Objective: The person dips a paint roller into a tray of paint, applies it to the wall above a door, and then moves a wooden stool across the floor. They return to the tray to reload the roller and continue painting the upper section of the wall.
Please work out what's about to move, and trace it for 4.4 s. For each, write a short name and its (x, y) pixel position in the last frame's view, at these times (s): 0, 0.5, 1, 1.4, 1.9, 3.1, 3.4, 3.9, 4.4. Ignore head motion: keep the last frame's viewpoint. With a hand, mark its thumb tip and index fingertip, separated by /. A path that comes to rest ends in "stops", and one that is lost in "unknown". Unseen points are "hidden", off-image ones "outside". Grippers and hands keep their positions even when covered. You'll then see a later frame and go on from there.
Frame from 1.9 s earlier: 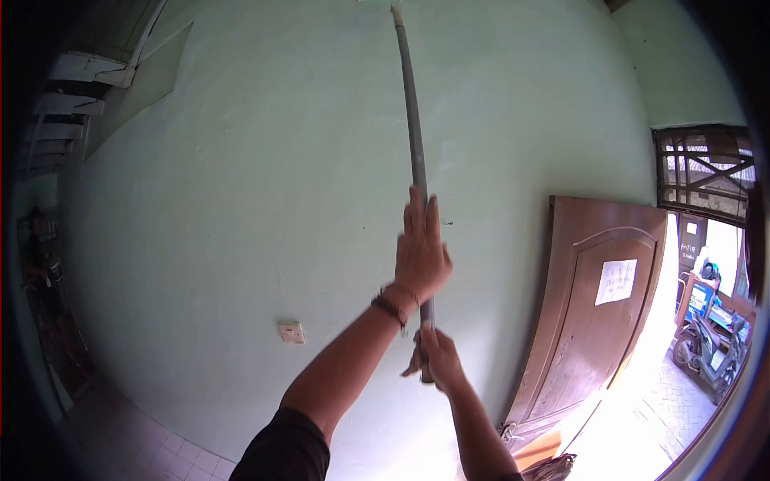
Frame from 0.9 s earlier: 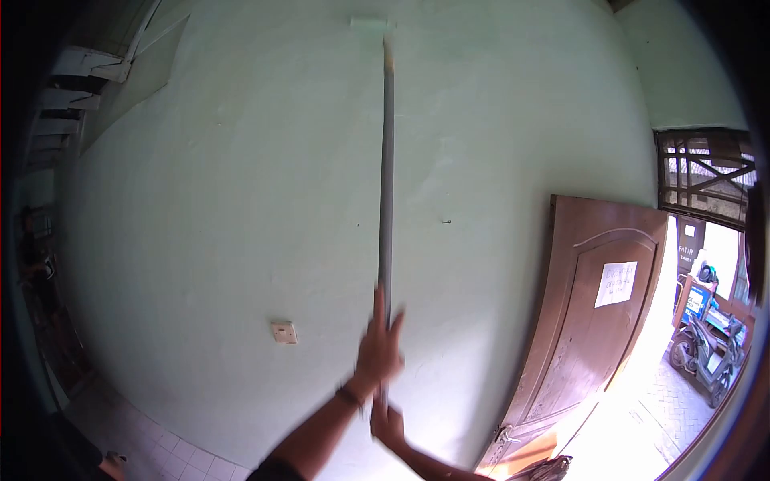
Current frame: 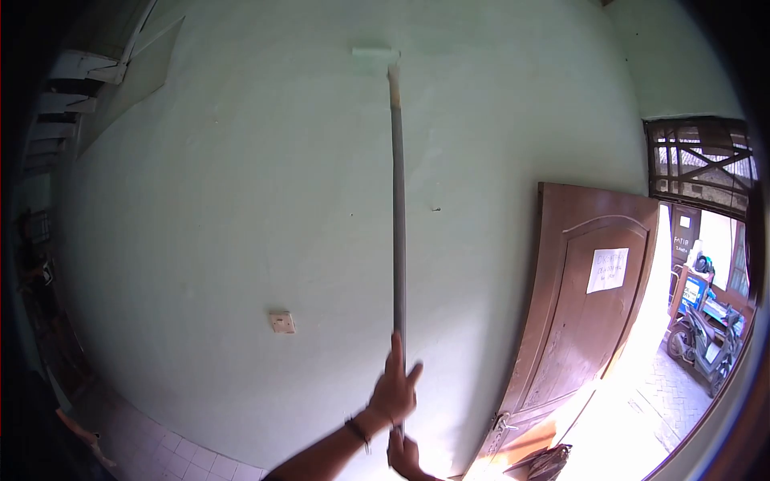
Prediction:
paint roller on long gray pole: (399, 234) (399, 146) (425, 168) (436, 217) (438, 150) (347, 150) (348, 157) (337, 183) (349, 264)
left hand: (407, 384)/(417, 366) (398, 233)/(413, 195) (434, 265)/(445, 238) (452, 357)/(460, 330) (444, 240)/(450, 206) (358, 224)/(363, 192) (359, 236)/(365, 210) (346, 277)/(354, 254) (355, 386)/(346, 354)
right hand: (393, 430)/(391, 446) (389, 295)/(383, 320) (428, 328)/(420, 351) (439, 406)/(434, 423) (446, 301)/(443, 331) (352, 290)/(354, 316) (352, 294)/(354, 323) (341, 334)/(338, 358) (354, 434)/(354, 448)

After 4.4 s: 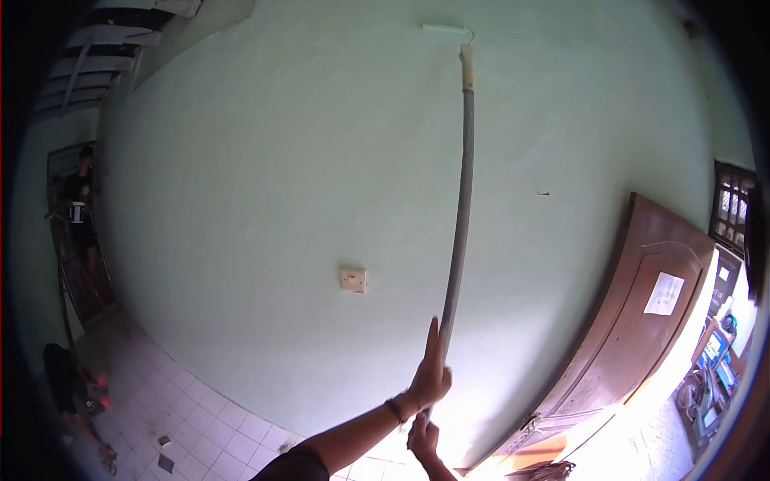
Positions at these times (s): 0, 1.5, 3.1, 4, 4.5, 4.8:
paint roller on long gray pole: (462, 228) (486, 166) (373, 282) (581, 395) outside outside
left hand: (446, 363)/(451, 326) (514, 200)/(515, 224) (378, 261)/(405, 291) (635, 423)/(636, 449) (623, 445)/(621, 471) outside
right hand: (419, 413)/(414, 429) (474, 355)/(464, 368) (475, 460)/(471, 462) outside unknown

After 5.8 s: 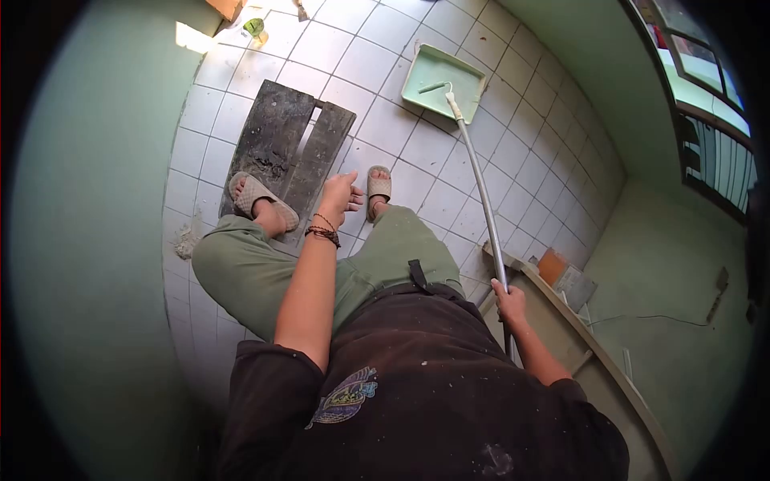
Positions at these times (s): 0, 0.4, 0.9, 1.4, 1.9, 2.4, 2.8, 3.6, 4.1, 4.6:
paint roller on long gray pole: (486, 204) (487, 221) (472, 200) (444, 133) (421, 82) (444, 101) (463, 149) (482, 200) (469, 151) (485, 161)
light green paint tray: (444, 84) (444, 84) (427, 94) (399, 72) (383, 38) stops
left hand: (359, 171)/(359, 179) (343, 183)/(343, 188) (317, 207)/(320, 211) (300, 236)/(305, 240) (308, 231)/(312, 235) (340, 220)/(343, 223) (370, 219)/(368, 223) (457, 216)/(448, 193) (492, 201)/(488, 182) (509, 224)/(509, 205)
right hand: (496, 280)/(502, 296) (496, 268)/(505, 266) (482, 250)/(489, 245) (458, 179)/(463, 177) (426, 110)/(430, 114) (448, 117)/(453, 133) (471, 175)/(476, 189) (519, 282)/(509, 265) (509, 255)/(511, 229) (538, 281)/(535, 255)

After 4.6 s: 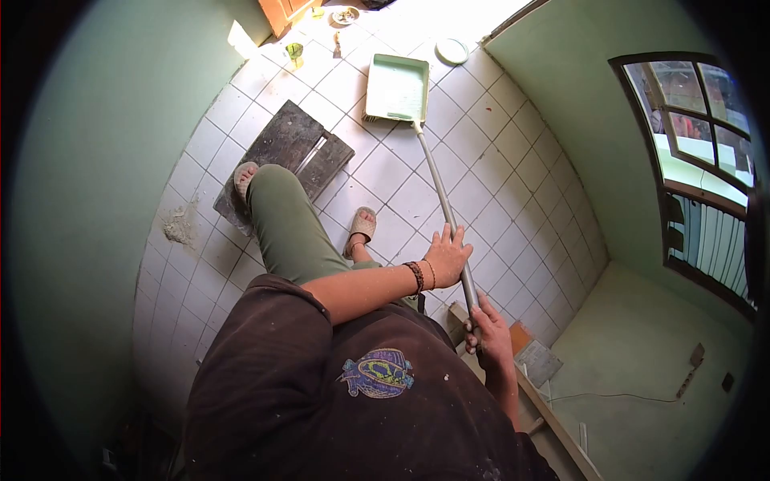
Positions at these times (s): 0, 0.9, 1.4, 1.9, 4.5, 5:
paint roller on long gray pole: (443, 198) (441, 181) (425, 170) (426, 186) hidden hidden
left hand: (459, 262)/(462, 244) (448, 238)/(453, 220) (433, 232)/(437, 218) (440, 249)/(443, 233) unknown
right hand: (472, 306)/(476, 287) (460, 279)/(466, 263) (441, 273)/(451, 255) (450, 296)/(459, 275) unknown

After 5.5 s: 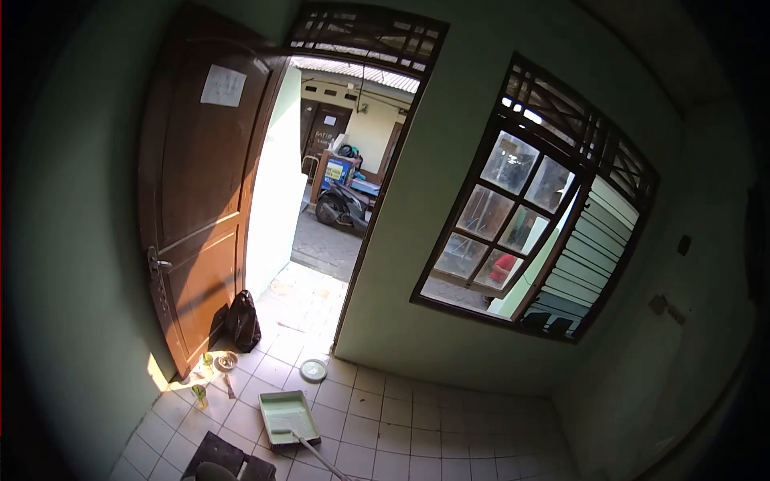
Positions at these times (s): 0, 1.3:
paint roller on long gray pole: (325, 461) outside
left hand: outside/(360, 480) outside
right hand: (370, 472)/(366, 475) outside

